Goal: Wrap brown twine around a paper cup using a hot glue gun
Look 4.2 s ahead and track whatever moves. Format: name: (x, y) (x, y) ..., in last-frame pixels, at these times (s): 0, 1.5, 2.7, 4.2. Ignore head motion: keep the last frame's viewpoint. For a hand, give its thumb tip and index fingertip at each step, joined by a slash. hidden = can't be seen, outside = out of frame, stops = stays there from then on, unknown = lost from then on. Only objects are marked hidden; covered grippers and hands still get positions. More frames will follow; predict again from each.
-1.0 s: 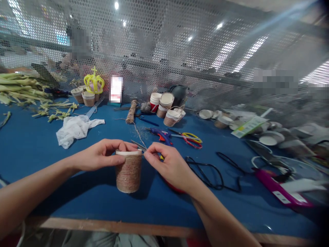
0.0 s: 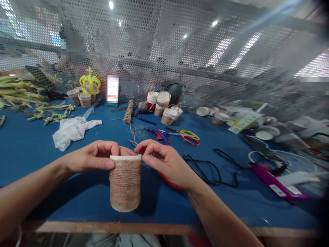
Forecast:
twine-wrapped paper cup: (125, 183) (126, 177) (128, 159) (126, 159)
left hand: (115, 165)/(114, 166) (130, 168)/(128, 168) (124, 156)/(122, 162) (123, 144)/(118, 152)
right hand: (143, 156)/(147, 162) (139, 161)/(142, 166) (136, 157)/(137, 160) (138, 146)/(134, 138)

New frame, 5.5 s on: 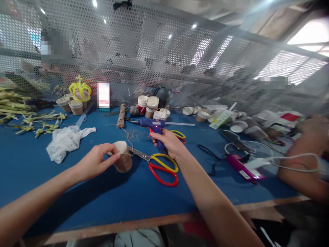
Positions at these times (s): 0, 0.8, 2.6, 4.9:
blue hot glue gun: (153, 128) (150, 156) (150, 154) (151, 152)
right hand: (149, 133)/(150, 136) (144, 167)/(141, 164) (147, 162)/(143, 159) (149, 158)/(143, 158)

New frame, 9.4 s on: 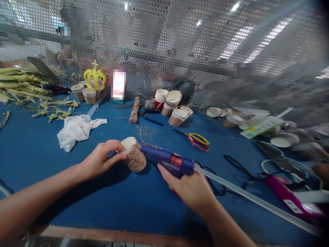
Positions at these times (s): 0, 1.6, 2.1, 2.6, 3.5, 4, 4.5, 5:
twine-wrapped paper cup: (134, 154) (134, 155) (134, 155) (134, 154) (129, 148) (128, 152) (126, 168) (124, 176)
blue hot glue gun: hidden (167, 164) (169, 162) (170, 160) (179, 133) (177, 143) stops
left hand: (126, 154)/(123, 159) (126, 154)/(124, 158) (126, 154)/(124, 158) (126, 154)/(123, 158) (120, 147)/(117, 151) (118, 147)/(117, 152) (124, 158)/(123, 161) (124, 164)/(124, 164)

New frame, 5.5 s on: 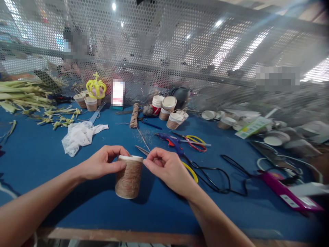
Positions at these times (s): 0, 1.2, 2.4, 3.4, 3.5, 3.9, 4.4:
left hand: (129, 164)/(126, 164) (124, 164)/(124, 166) (133, 172)/(128, 174) (135, 172)/(132, 173) (134, 171)/(131, 173) (135, 173)/(133, 174) (133, 171)/(131, 173)
right hand: (144, 161)/(149, 166) (145, 162)/(151, 167) (142, 166)/(146, 168) (145, 170)/(144, 173) (144, 169)/(144, 173) (142, 170)/(143, 175) (147, 165)/(146, 168)

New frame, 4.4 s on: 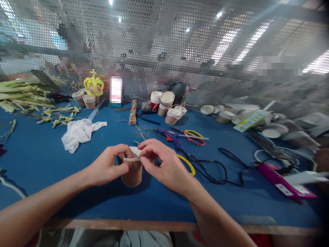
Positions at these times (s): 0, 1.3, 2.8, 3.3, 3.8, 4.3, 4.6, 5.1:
twine-wrapped paper cup: (132, 168) (136, 177) (133, 155) stops
blue hot glue gun: (171, 136) (171, 136) (165, 154) (165, 154) (164, 158) (161, 161) (162, 161) (164, 157)
left hand: (131, 164)/(129, 165) (135, 167)/(128, 168) (129, 149)/(127, 152) (131, 156)/(130, 154) (132, 156)/(132, 148) stops
right hand: (144, 157)/(143, 160) (139, 129)/(136, 132) (155, 160)/(162, 170) (156, 161)/(159, 168) (157, 170)/(151, 170) (155, 168)/(153, 168) (156, 165)/(153, 166) (157, 167)/(156, 165)

